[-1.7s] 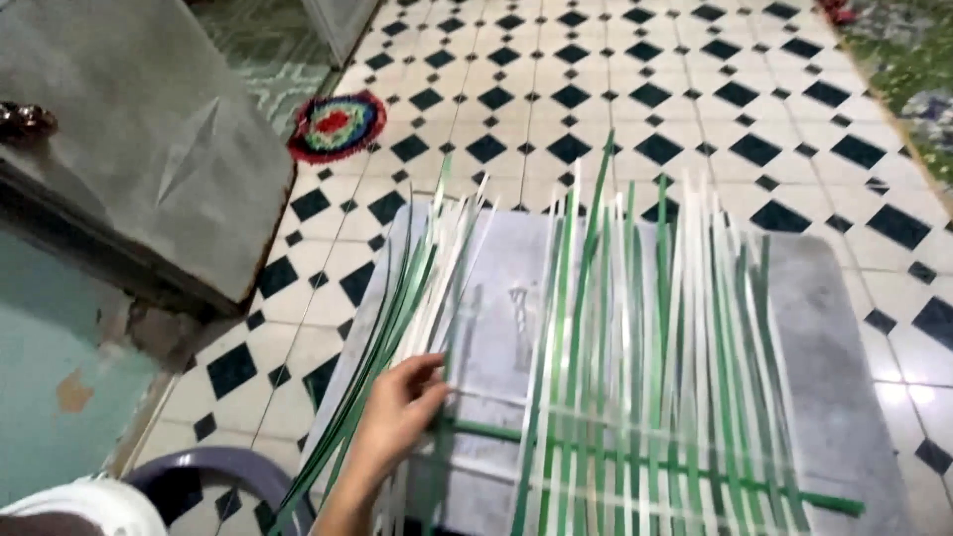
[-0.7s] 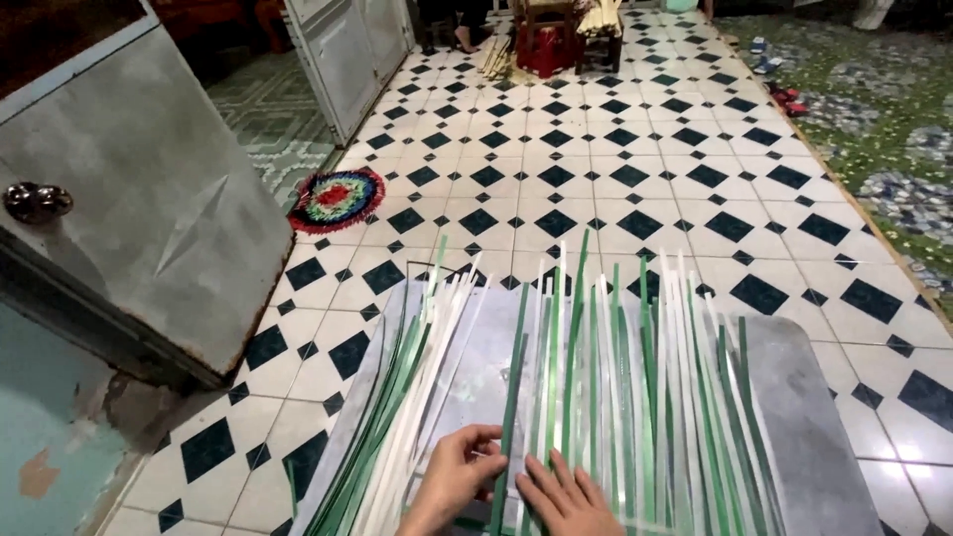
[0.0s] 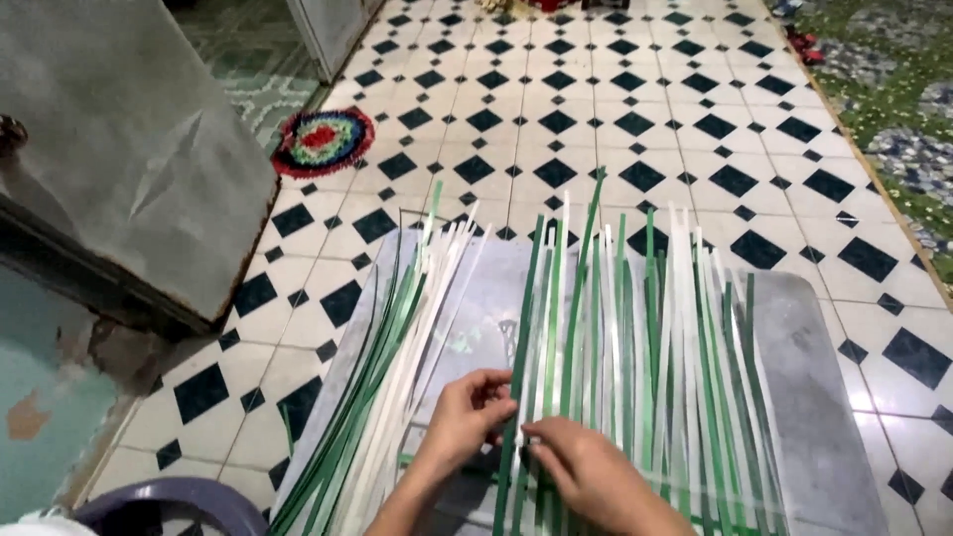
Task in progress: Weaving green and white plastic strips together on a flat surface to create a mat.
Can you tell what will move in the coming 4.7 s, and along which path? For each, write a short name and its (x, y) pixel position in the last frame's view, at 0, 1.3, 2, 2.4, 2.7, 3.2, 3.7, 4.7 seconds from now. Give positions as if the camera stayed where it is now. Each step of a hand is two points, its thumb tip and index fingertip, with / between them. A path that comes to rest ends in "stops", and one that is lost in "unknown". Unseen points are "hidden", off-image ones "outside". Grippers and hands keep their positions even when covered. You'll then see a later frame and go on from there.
dark green plastic strip: (520, 372) (521, 336) (503, 321) (509, 306) (542, 266) (537, 270) (511, 324) (508, 386)
left hand: (515, 404)/(515, 379) (466, 472)/(467, 460) (460, 484)/(461, 475) (460, 456)/(459, 447) (463, 441)/(458, 426) (460, 454)/(459, 438) (456, 469)/(456, 448) (496, 507)/(477, 510)
right hand: (530, 448)/(519, 432) (516, 363)/(523, 370) (503, 362)/(507, 367) (506, 349)/(512, 354) (534, 309)/(536, 305) (532, 312)/(532, 306) (510, 353)/(515, 347) (499, 366)/(512, 345)

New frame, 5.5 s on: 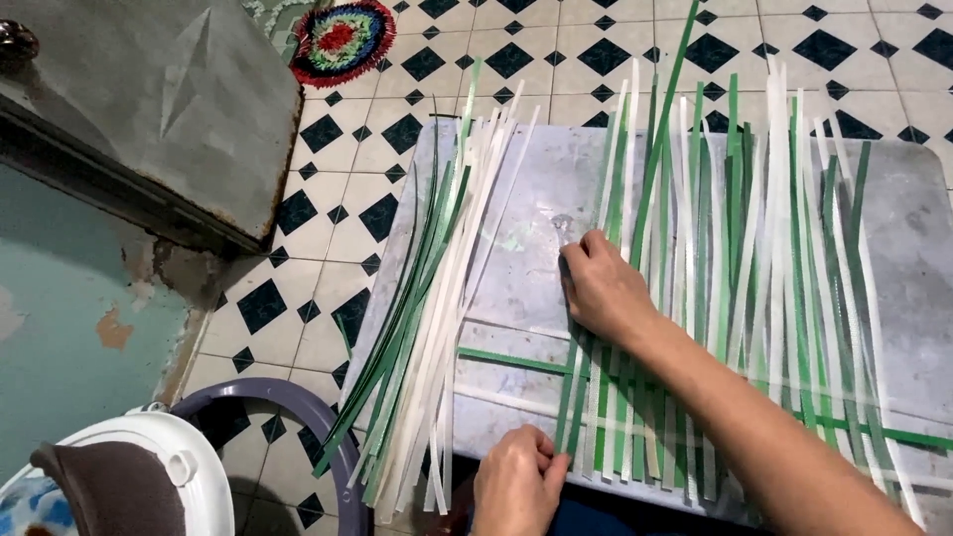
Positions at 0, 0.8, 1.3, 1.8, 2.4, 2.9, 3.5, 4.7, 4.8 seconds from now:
white plastic strip: (479, 268) (465, 277) (458, 289) (515, 315) (628, 125) (571, 202) (573, 255) (576, 292) (573, 294)
left hand: (563, 459)/(550, 461) (447, 417)/(426, 414) (430, 414)/(433, 424) (532, 391)/(534, 398) (500, 339)/(500, 323) (504, 330)/(498, 321) (524, 351)/(514, 355) (552, 392)/(542, 376) (549, 403)/(541, 389)
right hand: (567, 277)/(572, 261) (546, 268)/(549, 236) (548, 272)/(553, 272) (509, 330)/(514, 332) (591, 199)/(591, 199) (543, 256)/(550, 252) (561, 318)/(568, 295) (570, 351)/(574, 351) (570, 350)/(573, 350)

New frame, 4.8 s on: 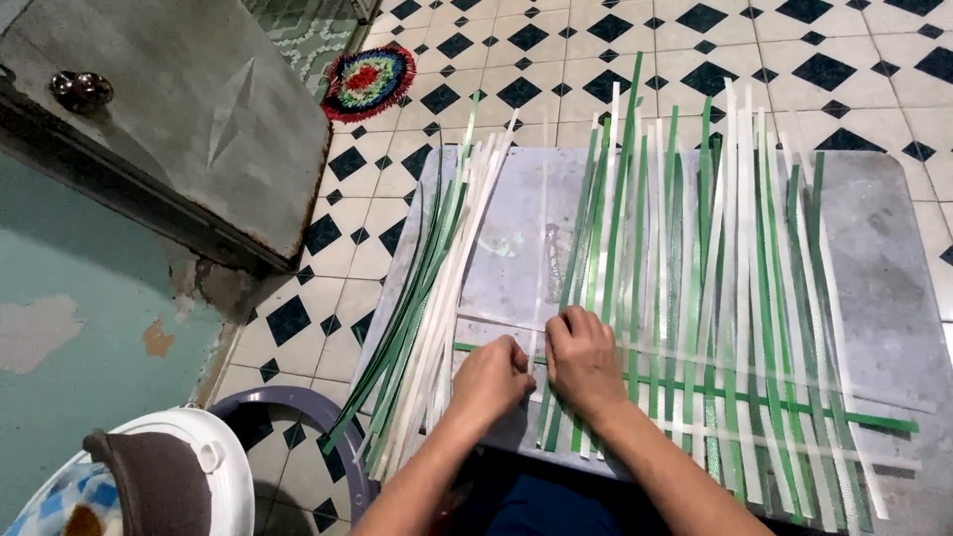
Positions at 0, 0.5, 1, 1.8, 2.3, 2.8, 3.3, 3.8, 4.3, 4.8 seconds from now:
left hand: (528, 380)/(521, 369) (516, 409)/(501, 385) (510, 405)/(501, 390) (522, 412)/(516, 418) (519, 438)/(508, 442) (554, 409)/(553, 360) (570, 412)/(560, 361) (564, 398)/(565, 360) (561, 374)/(566, 345) (443, 356)/(426, 345)
right hand: (551, 337)/(553, 337) (521, 367)/(521, 333) (523, 377)/(526, 352) (540, 343)/(541, 344) (543, 339)/(542, 340) (566, 326)/(553, 311) (557, 337)/(554, 305) (560, 335)/(556, 309) (565, 331)/(558, 308) (548, 332)/(548, 296)

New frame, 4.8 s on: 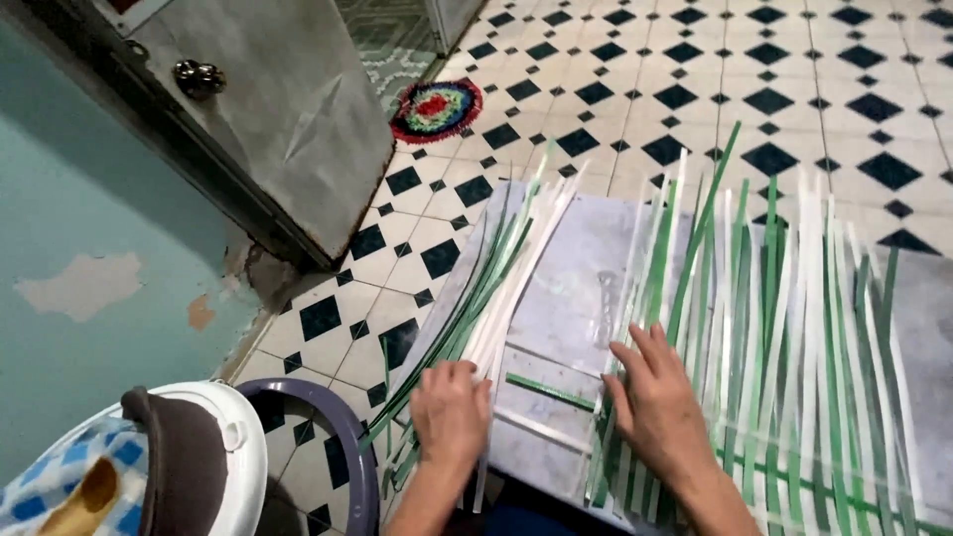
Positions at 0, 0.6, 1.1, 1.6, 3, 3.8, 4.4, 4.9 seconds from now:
green plastic strip: hidden hidden (462, 300) (459, 304) (627, 292) (630, 237) (615, 291) (615, 311)
left hand: (490, 384)/(475, 370) (481, 376)/(474, 378) (489, 377)/(485, 382) (437, 353)/(431, 344) (594, 376)/(592, 349) (548, 390)/(553, 383) (585, 433)/(561, 418) (562, 434)/(551, 447)
right hand: (606, 381)/(611, 345) (639, 383)/(645, 347) (660, 381)/(669, 347) (650, 384)/(658, 349) (605, 311)/(601, 311) (603, 300)/(605, 298) (601, 336)/(621, 302) (598, 317)/(622, 288)

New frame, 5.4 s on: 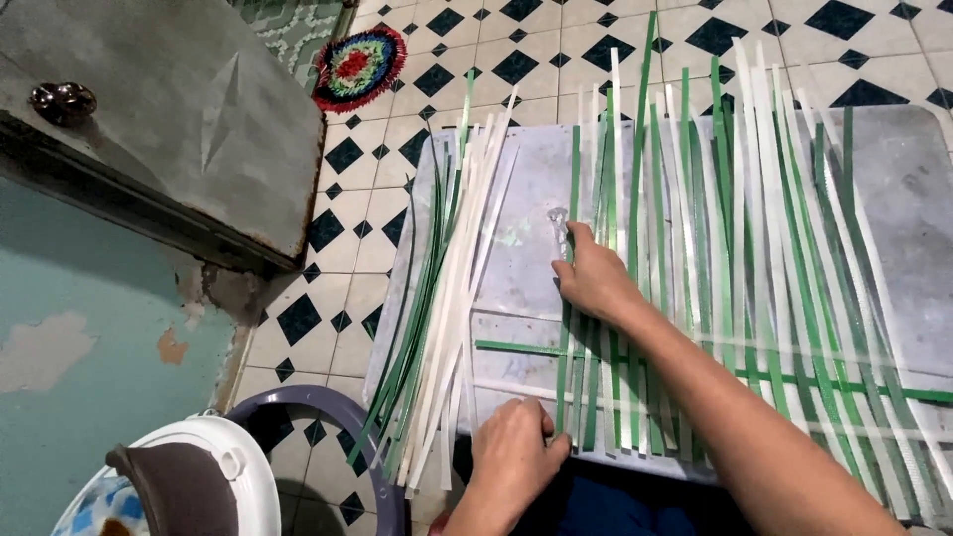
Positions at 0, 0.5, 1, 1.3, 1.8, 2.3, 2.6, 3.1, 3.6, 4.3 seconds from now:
white plastic strip: (471, 305) (471, 305) (471, 305) (471, 305) (472, 305) (480, 275) (546, 249) (609, 126) (570, 167) (575, 177)
left hand: (565, 435)/(542, 430) (572, 434)/(567, 326) (570, 445)/(569, 330) (572, 446)/(572, 332) (448, 363)/(445, 354) (472, 355)/(466, 343) (506, 331)/(505, 327) (474, 313)/(484, 305) (531, 338)/(515, 337) (534, 334)/(523, 328)
right hand: (555, 263)/(570, 225) (576, 305)/(562, 261) (572, 317)/(551, 277) (574, 319)/(552, 279) (567, 287)/(546, 252) (516, 292)/(511, 298) (527, 259)/(529, 271) (585, 150)/(582, 156) (545, 204)/(550, 212) (554, 212)/(562, 213)

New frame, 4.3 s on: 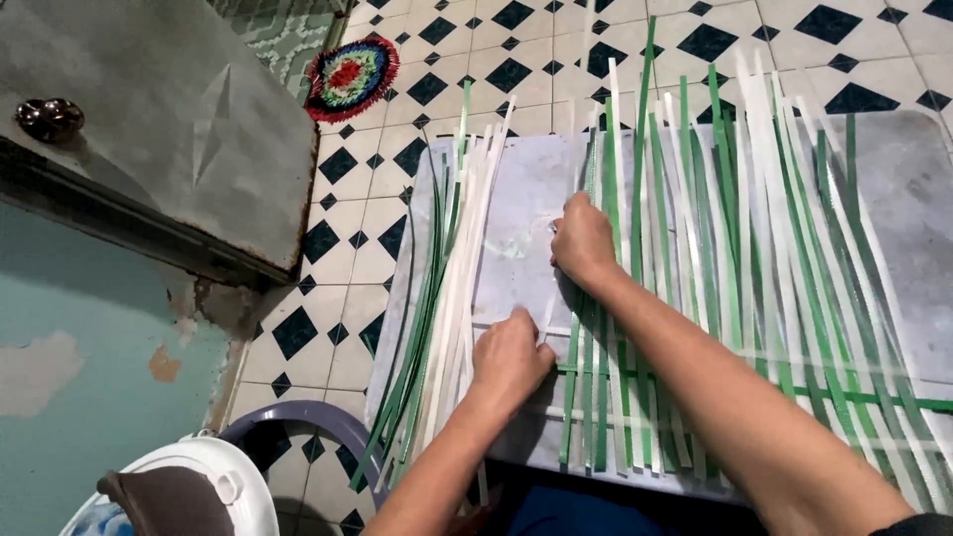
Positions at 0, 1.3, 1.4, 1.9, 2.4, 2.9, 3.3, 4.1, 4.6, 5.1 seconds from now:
white plastic strip: (575, 186) (595, 217) (595, 219) (573, 235) (558, 265) (562, 290) stops
left hand: (541, 349)/(529, 343) (545, 410)/(544, 412) (542, 412)/(542, 414) (547, 418)/(542, 411) (540, 412)/(542, 414) (575, 483)/(569, 441) (585, 483)/(576, 436) (557, 454)/(567, 321) (570, 457)/(573, 327) (574, 451)/(580, 329)
right hand: (556, 223)/(565, 224) (582, 256)/(598, 211) (580, 257)/(594, 218) (579, 279)/(578, 231) (567, 308)/(572, 241) (567, 264)/(568, 231) (565, 264)/(560, 253) (597, 411)/(600, 321) stops

